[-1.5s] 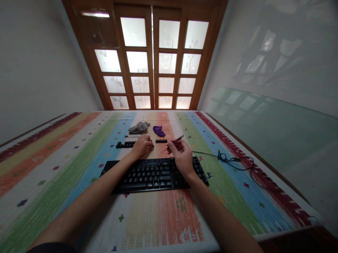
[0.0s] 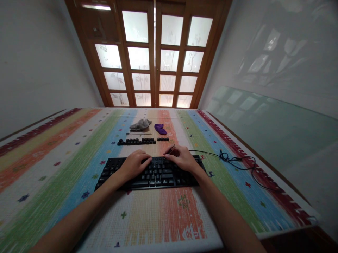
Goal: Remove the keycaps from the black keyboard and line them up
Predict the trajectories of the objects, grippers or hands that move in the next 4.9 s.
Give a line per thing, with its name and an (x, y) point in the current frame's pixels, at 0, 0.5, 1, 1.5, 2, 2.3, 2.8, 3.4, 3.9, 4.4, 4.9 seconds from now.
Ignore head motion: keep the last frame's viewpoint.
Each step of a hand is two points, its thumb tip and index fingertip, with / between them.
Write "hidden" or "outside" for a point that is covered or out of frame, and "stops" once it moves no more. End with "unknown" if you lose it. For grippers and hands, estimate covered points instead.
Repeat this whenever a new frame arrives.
thin metal keycap puller: (170, 150) (161, 152) (165, 146) (164, 146) (169, 142) (168, 145) (167, 147) (167, 147) (167, 147) (177, 140) (180, 138)
black keycap: hidden hidden hidden hidden (165, 154) (162, 156) (160, 157) (160, 157) (158, 158) (156, 152) (157, 150)
left hand: (151, 159)/(152, 161) (152, 163)/(152, 162) (152, 163)/(152, 162) (152, 164)/(153, 162) (156, 161)/(157, 155) (164, 162)/(163, 150) (162, 167)/(162, 149) (160, 166)/(159, 153) (161, 164)/(159, 154) (160, 153)/(154, 152) (158, 153)/(160, 154)
right hand: (165, 156)/(165, 155) (157, 159)/(158, 159) (161, 152)/(160, 151) (161, 151)/(160, 151) (165, 144)/(166, 144) (165, 147)/(165, 146) (164, 151)/(163, 150) (164, 151)/(163, 149) (164, 150)/(164, 149) (172, 141)/(173, 142) (175, 139)/(176, 141)

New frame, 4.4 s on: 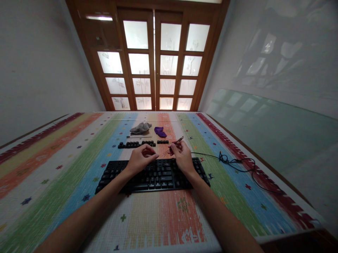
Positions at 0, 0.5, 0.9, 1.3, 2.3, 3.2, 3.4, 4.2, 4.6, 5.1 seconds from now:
thin metal keycap puller: (176, 143) (179, 141) (180, 140) (180, 140) (179, 141) (178, 141) (179, 141) (177, 142) (176, 143) (172, 151)
black keycap: (156, 155) (157, 152) (158, 151) (158, 149) (155, 148) (156, 145) stops
left hand: (159, 156)/(154, 154) (158, 156)/(160, 156) (160, 152)/(162, 151) (157, 153)/(163, 147) (157, 150)/(159, 151) (157, 147)/(159, 148) (157, 147)/(158, 148) (157, 145)/(158, 147) (156, 145)/(157, 145) (166, 164)/(166, 164)
right hand: (171, 143)/(173, 144) (174, 141)/(175, 143) (175, 140)/(176, 142) (175, 141)/(176, 143) (174, 142)/(175, 143) (173, 143)/(173, 144) (173, 143)/(173, 144) (171, 144)/(172, 145) (172, 144)/(172, 145) (173, 155)/(170, 156)

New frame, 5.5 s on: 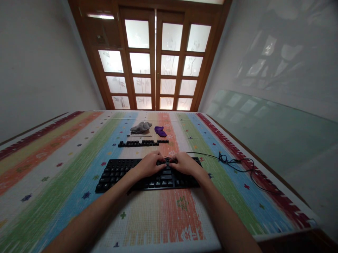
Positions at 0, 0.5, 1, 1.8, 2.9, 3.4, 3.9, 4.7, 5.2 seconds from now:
thin metal keycap puller: (170, 158) (169, 158) (169, 160) (169, 160) (171, 145) (169, 145) (170, 143) (171, 141) (166, 142)
black keycap: hidden hidden hidden (165, 163) (166, 148) (164, 146) stops
left hand: (166, 165)/(168, 164) (166, 168)/(165, 166) (165, 165)/(164, 166) (165, 164)/(164, 166) (137, 149)/(137, 146) (110, 146)/(110, 145) (112, 147)/(112, 146) (112, 148)/(113, 146) (115, 148)/(116, 148)
right hand: (170, 165)/(170, 167) (170, 166)/(170, 168) (169, 165)/(170, 165) (169, 165)/(170, 166) (167, 149)/(170, 151) (167, 147)/(168, 147) (168, 146)/(169, 146) (169, 144)/(170, 145) (164, 146)/(165, 145)

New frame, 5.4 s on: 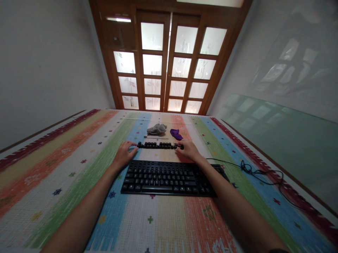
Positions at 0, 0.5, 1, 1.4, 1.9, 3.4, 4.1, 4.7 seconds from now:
left hand: (137, 148)/(137, 147) (146, 149)/(148, 147) stops

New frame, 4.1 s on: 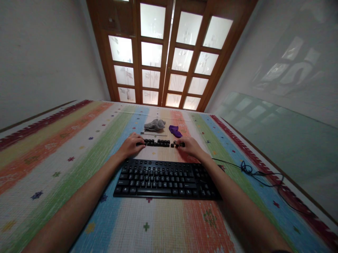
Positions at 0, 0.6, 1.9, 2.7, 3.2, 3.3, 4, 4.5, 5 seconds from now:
left hand: (145, 146)/(144, 146) (145, 146)/(145, 146) (128, 147)/(129, 148) stops

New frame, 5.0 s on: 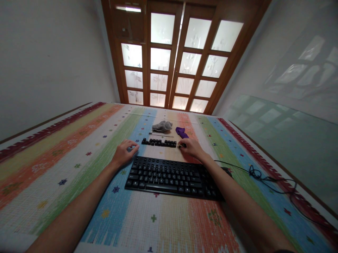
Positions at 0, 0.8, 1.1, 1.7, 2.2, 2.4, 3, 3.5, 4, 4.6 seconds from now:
thin metal keycap puller: (183, 145) (179, 144) (178, 144) (179, 143) (175, 144) stops
right hand: (182, 147)/(178, 146) (177, 147)/(174, 145) (177, 147)/(175, 147) (177, 146)/(175, 146) (173, 147)/(171, 146) stops

